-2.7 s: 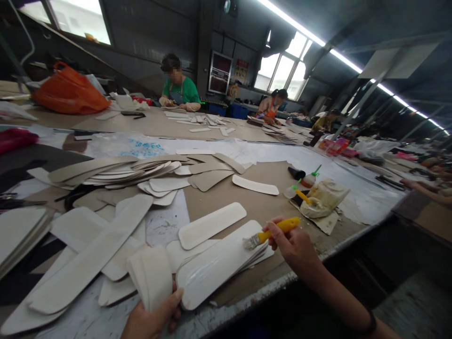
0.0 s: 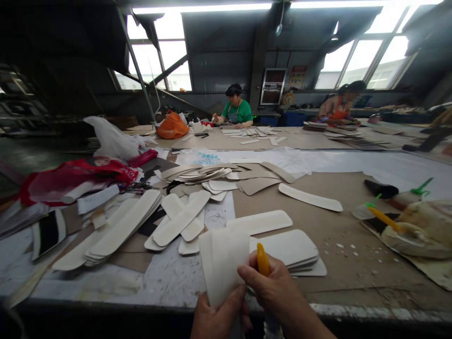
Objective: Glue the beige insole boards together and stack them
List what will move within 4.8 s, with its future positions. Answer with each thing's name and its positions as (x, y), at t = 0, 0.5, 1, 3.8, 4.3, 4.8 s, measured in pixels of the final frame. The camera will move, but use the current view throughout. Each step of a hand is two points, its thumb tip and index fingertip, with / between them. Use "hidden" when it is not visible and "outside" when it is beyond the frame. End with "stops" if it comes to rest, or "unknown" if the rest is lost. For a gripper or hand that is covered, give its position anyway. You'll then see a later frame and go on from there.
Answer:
yellow-handled glue brush: (265, 278) (284, 285) (264, 241) (323, 234) (337, 252) (334, 284)
bundle of thin beige strips: (222, 273) (205, 291) (188, 307) hidden (186, 263) (189, 267)
beige insole board: (275, 250) (275, 250) (275, 250) (264, 256) (275, 249) (255, 261)
thin beige strip: (239, 259) (262, 266) (273, 261) (266, 262) (277, 254) (256, 267)
right hand: (237, 264)/(247, 275) (269, 248)/(271, 258) (252, 251)/(264, 258) (308, 233)/(314, 240) (309, 230)/(322, 240) (301, 244)/(312, 259)

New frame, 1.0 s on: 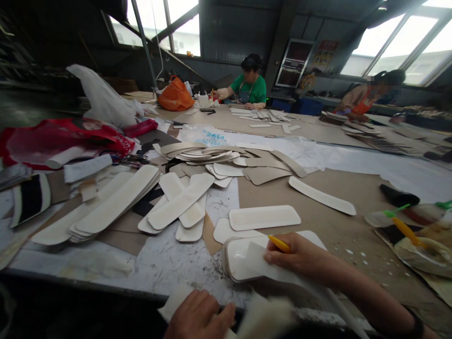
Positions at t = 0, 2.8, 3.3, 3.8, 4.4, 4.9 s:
yellow-handled glue brush: (280, 245) (344, 243) (368, 271) (362, 308) (349, 300) (337, 228)
bundle of thin beige strips: (185, 306) hidden (186, 258) (188, 261) (197, 259) (202, 236)
beige insole board: (272, 255) (270, 258) (288, 253) (267, 267) (270, 267) (268, 220)
thin beige strip: (290, 270) (272, 262) (288, 258) (267, 272) (270, 272) (268, 223)
right hand: (264, 254)/(277, 263) (326, 238)/(330, 247) (335, 239)/(345, 251) (324, 255)/(331, 271) (323, 262)/(329, 276) (306, 206)/(317, 216)

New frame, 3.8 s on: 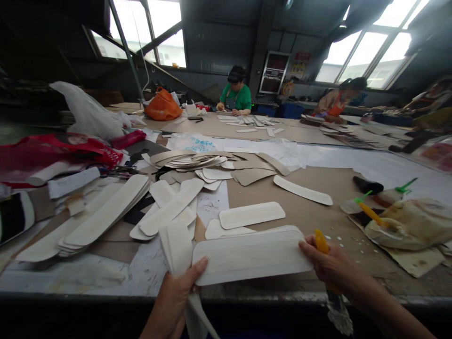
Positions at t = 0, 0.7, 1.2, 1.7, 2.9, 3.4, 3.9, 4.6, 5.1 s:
yellow-handled glue brush: (328, 278) (320, 273) (310, 215) hidden (264, 235) (283, 240) (325, 233) hidden hidden
bundle of thin beige strips: (179, 259) (188, 256) (193, 236) (196, 221) (198, 234) (202, 238) (204, 237) hidden hidden
beige insole board: (251, 255) (254, 255) (254, 216) hidden (250, 218) stops
thin beige strip: (251, 260) (254, 260) (254, 219) hidden (250, 219) stops
left hand: (207, 255)/(203, 244) (209, 251)/(208, 256) unknown
right hand: (298, 238)/(307, 252) (298, 245)/(306, 257) (285, 199)/(295, 207) unknown

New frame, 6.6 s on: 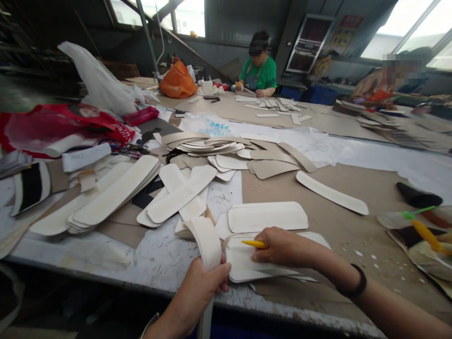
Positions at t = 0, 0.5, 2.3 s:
yellow-handled glue brush: (254, 244) (258, 248) (363, 254)
bundle of thin beige strips: (206, 245) (214, 238) (215, 244)
thin beige strip: (272, 262) (276, 264) (280, 266)
left hand: (232, 264)/(228, 270) (239, 257)/(227, 279) (239, 265)/(227, 275)
right hand: (257, 258)/(266, 263) (267, 265)/(272, 264) (338, 249)/(340, 259)

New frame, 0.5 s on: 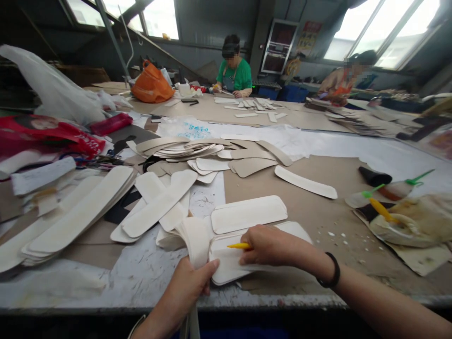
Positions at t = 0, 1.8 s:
yellow-handled glue brush: (240, 246) (331, 235)
right hand: (248, 260)/(254, 259) (310, 234)/(314, 243)

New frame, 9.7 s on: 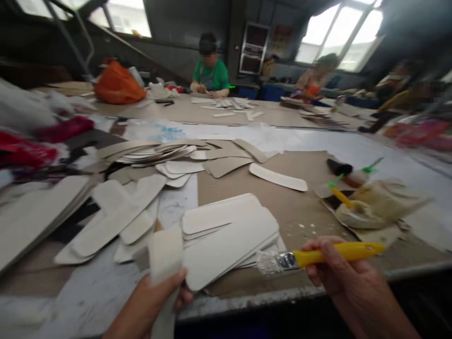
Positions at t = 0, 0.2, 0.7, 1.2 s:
yellow-handled glue brush: (318, 256) (256, 253) (222, 256) (226, 251)
bundle of thin beige strips: (166, 259) (159, 267) (149, 270) (153, 266)
left hand: (186, 268)/(189, 286) (186, 270)/(188, 288) (178, 279)/(177, 308) (179, 276)/(179, 303)
right hand: (319, 242)/(310, 245) (253, 242)/(246, 246) (222, 244)/(219, 250) (220, 240)/(223, 246)

